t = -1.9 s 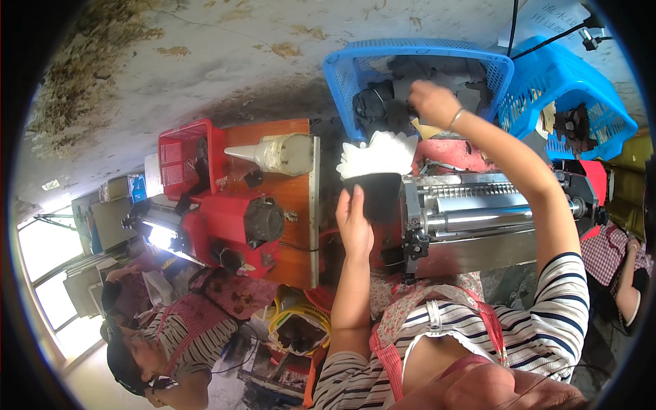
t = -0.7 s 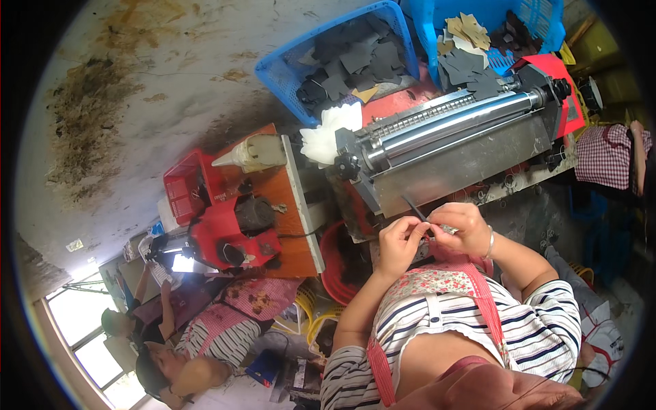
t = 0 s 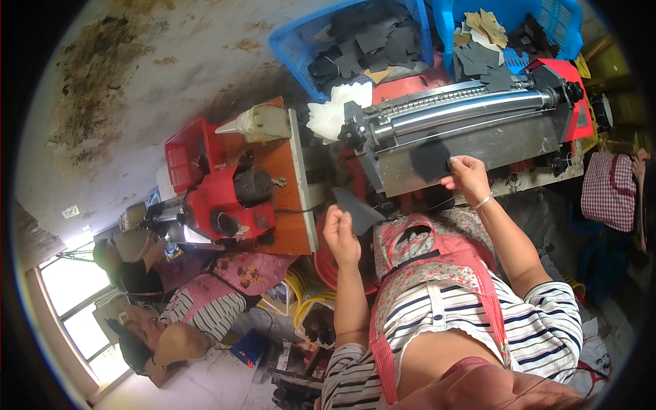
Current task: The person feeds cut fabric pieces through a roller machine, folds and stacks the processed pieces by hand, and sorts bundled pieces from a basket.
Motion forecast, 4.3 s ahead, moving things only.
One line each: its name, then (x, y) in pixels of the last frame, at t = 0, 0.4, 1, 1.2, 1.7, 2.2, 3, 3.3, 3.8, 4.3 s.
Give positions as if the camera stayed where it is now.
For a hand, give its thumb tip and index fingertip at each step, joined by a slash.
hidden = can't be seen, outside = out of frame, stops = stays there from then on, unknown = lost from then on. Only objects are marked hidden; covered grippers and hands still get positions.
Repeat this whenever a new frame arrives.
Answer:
stack of black fabric pieces: hidden hidden hidden hidden (428, 208) (432, 214) (412, 205) (393, 213) (413, 203) (380, 209)
black fabric piece: (430, 161) (407, 95) stops
black fabric piece: (357, 210) (420, 191) hidden hidden hidden hidden hidden hidden hidden hidden
black fabric piece: hidden hidden hidden hidden hidden hidden hidden (434, 188) (419, 189) (443, 162)
left hand: (349, 213)/(349, 219) (407, 223)/(407, 215) (406, 220)/(386, 206) (426, 207)/(415, 194) (432, 199)/(424, 185) (435, 227)/(428, 210) (418, 211)/(411, 201) (381, 214)/(391, 197) (411, 204)/(408, 190) (368, 208)/(365, 209)
right hand: (451, 159)/(447, 164) (431, 188)/(427, 179) (441, 206)/(441, 201) (443, 209)/(442, 204) (445, 213)/(447, 210) (455, 216)/(452, 202) (431, 219)/(431, 208) (442, 182)/(438, 183) (432, 199)/(431, 194) (460, 160)/(453, 159)

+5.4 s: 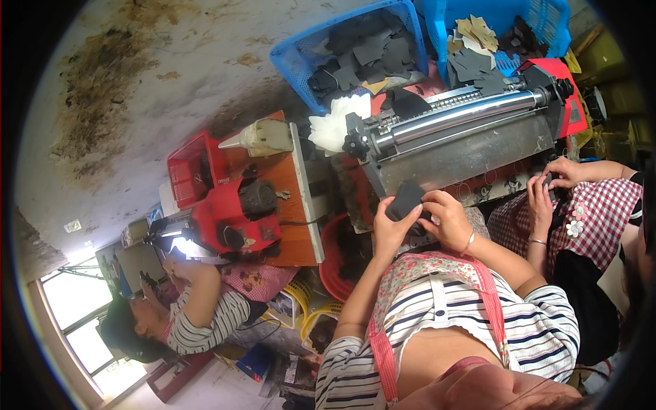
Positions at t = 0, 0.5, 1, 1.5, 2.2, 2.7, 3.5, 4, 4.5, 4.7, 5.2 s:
stack of black fabric pieces: (405, 201) (383, 205) (396, 214) (376, 214) (379, 210) (383, 215) (400, 209) (379, 207) (394, 209) (398, 205) (375, 208)
black fabric piece: hidden (428, 182) (426, 108) hidden hidden hidden hidden hidden hidden hidden hidden
black fabric piece: hidden hidden (415, 209) (446, 148) hidden hidden hidden hidden hidden hidden hidden
black fabric piece: hidden hidden hidden hidden (427, 186) (441, 170) (416, 105) (416, 105) hidden hidden hidden
black fabric piece: hidden hidden hidden hidden hidden hidden hidden (430, 180) (437, 144) hidden hidden
left hand: (412, 208)/(398, 200) (385, 207)/(382, 193) (406, 226)/(390, 202) (366, 213)/(388, 198) (378, 211)/(379, 198) (383, 218)/(382, 205) (406, 211)/(403, 203) (382, 211)/(381, 197) (396, 210)/(393, 197) (403, 209)/(401, 199) (375, 213)/(372, 198)
right hand: (424, 222)/(425, 207) (444, 183)/(441, 184) (410, 214)/(412, 204) (453, 153)/(458, 158) (435, 193)/(432, 192) (451, 178)/(451, 186) (414, 223)/(420, 208) (445, 185)/(440, 185) (443, 165)/(442, 159) (412, 215)/(416, 203) (441, 171)/(436, 172)

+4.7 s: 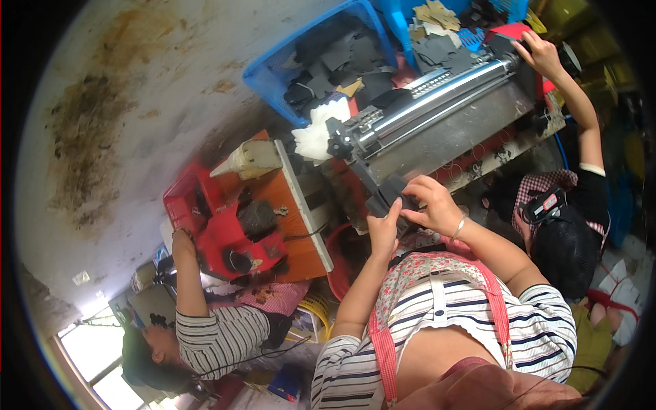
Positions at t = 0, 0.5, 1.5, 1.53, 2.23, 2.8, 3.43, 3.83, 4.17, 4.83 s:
stack of black fabric pieces: (392, 198) (370, 206) (389, 207) (387, 206) (381, 201) (381, 207) (369, 217) (364, 208) (370, 200) (376, 206)
black fabric piece: hidden (421, 154) (390, 102) (390, 102) (390, 102) hidden hidden hidden hidden hidden
left hand: (398, 201)/(393, 192) (371, 211)/(365, 197) (395, 206)/(391, 197) (394, 207)/(390, 197) (387, 201)/(386, 193) (385, 210)/(385, 198) (364, 219)/(367, 206) (375, 210)/(369, 196) (384, 207)/(375, 188) (391, 211)/(383, 196)
right hand: (408, 205)/(409, 192) (427, 156)/(423, 159) (409, 206)/(408, 197) (408, 206)/(408, 197) (405, 204)/(405, 195) (402, 200)/(408, 172) (421, 197)/(413, 181) (398, 214)/(398, 198) (396, 213)/(400, 191) (404, 216)/(403, 202)

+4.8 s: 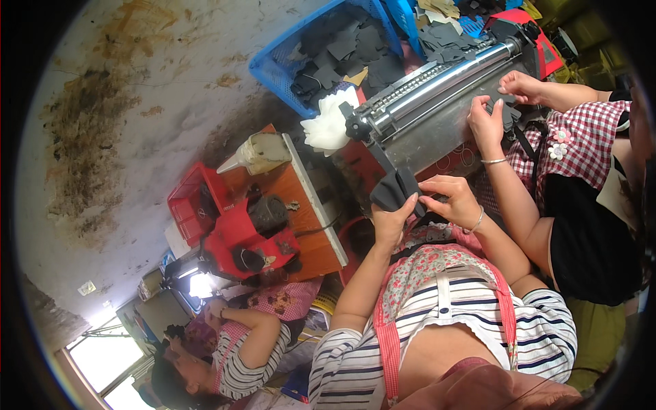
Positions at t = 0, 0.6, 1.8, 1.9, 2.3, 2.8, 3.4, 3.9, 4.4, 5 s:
stack of black fabric pieces: (396, 192) (397, 187) (390, 180) (394, 180) (387, 174) (392, 182) (396, 188) (390, 183) (386, 187) (379, 184)
black fabric piece: hidden hidden hidden hidden hidden hidden hidden (422, 157) (438, 125) hidden
left hand: (411, 196)/(402, 181) (414, 194)/(405, 178) (406, 181)/(396, 169) (409, 184)/(399, 171) (389, 179)/(377, 167) (397, 189)/(388, 173) (407, 193)/(399, 178) (398, 185)/(389, 171) (393, 188)/(384, 175) (387, 185)/(378, 171)
right hand: (425, 200)/(423, 186) (426, 191)/(424, 186) (426, 176)/(426, 169) (420, 192)/(420, 180) (446, 151)/(443, 153) (436, 170)/(434, 173) (418, 198)/(419, 188) (432, 164)/(429, 163) (461, 129)/(452, 125) (447, 148)/(446, 150)

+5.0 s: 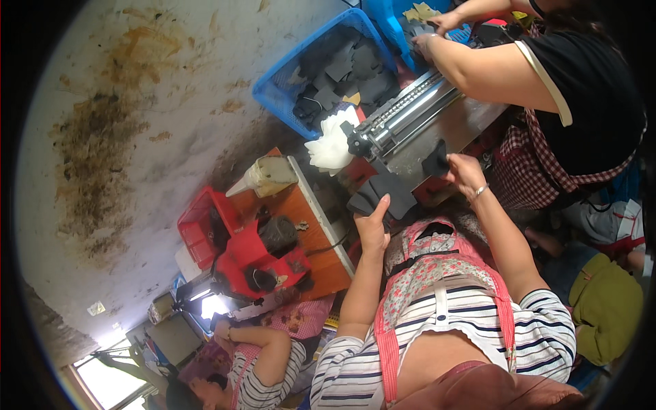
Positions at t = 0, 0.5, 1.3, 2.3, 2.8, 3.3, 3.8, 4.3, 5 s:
stack of black fabric pieces: (382, 196) (402, 195) (410, 190) (404, 188) (381, 184) (403, 187) (376, 195) (403, 203) (419, 202)
black fabric piece: (436, 160) (410, 92) hidden hidden hidden hidden hidden hidden hidden
black fabric piece: hidden hidden hidden hidden (449, 149) (408, 94) hidden hidden hidden
left hand: (390, 196)/(380, 184) (419, 196)/(409, 186) (424, 192)/(413, 182) (420, 190)/(410, 180) (388, 188)/(374, 174) (417, 188)/(405, 177) (388, 197)/(374, 185) (402, 201)/(405, 185) (425, 199)/(425, 193)
right hand: (445, 156)/(444, 158) (428, 202)/(426, 195) (436, 190)/(436, 186) (433, 192)/(431, 188) (455, 154)/(454, 158) (433, 183)/(432, 176) (449, 152)/(448, 155) (439, 190)/(436, 182) (438, 204)/(435, 195)

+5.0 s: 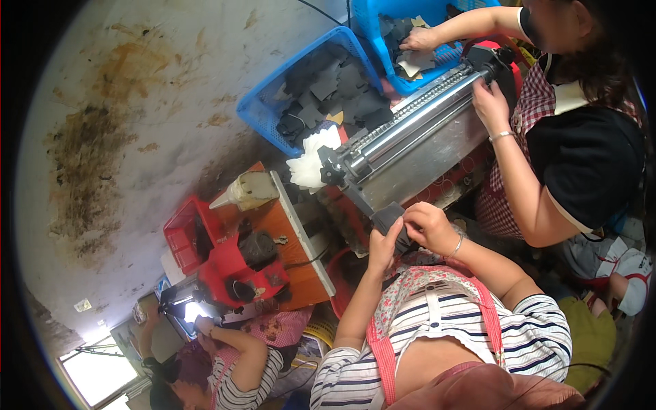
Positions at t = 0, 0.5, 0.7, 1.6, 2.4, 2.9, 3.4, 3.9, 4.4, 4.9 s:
stack of black fabric pieces: (392, 222) (373, 221) (383, 216) (390, 214) (389, 213) (377, 209) (372, 212) (390, 213) (383, 210) (372, 214)
black fabric piece: hidden (415, 188) (401, 202) hidden hidden hidden hidden hidden hidden hidden
left hand: (398, 220)/(398, 213) (369, 221)/(370, 212) (387, 217)/(382, 210) (387, 212)/(385, 204) (396, 214)/(392, 207) (380, 212)/(371, 203) (368, 208)/(367, 205) (389, 213)/(386, 202) (390, 213)/(385, 213) (372, 215)/(369, 208)
right hand: (410, 225)/(407, 216) (425, 185)/(420, 186) (416, 200)/(415, 197) (404, 221)/(404, 201) (409, 212)/(406, 206) (415, 182)/(413, 175) (420, 167)/(415, 168) (413, 202)/(413, 202) (404, 215)/(402, 205) (420, 169)/(418, 171)

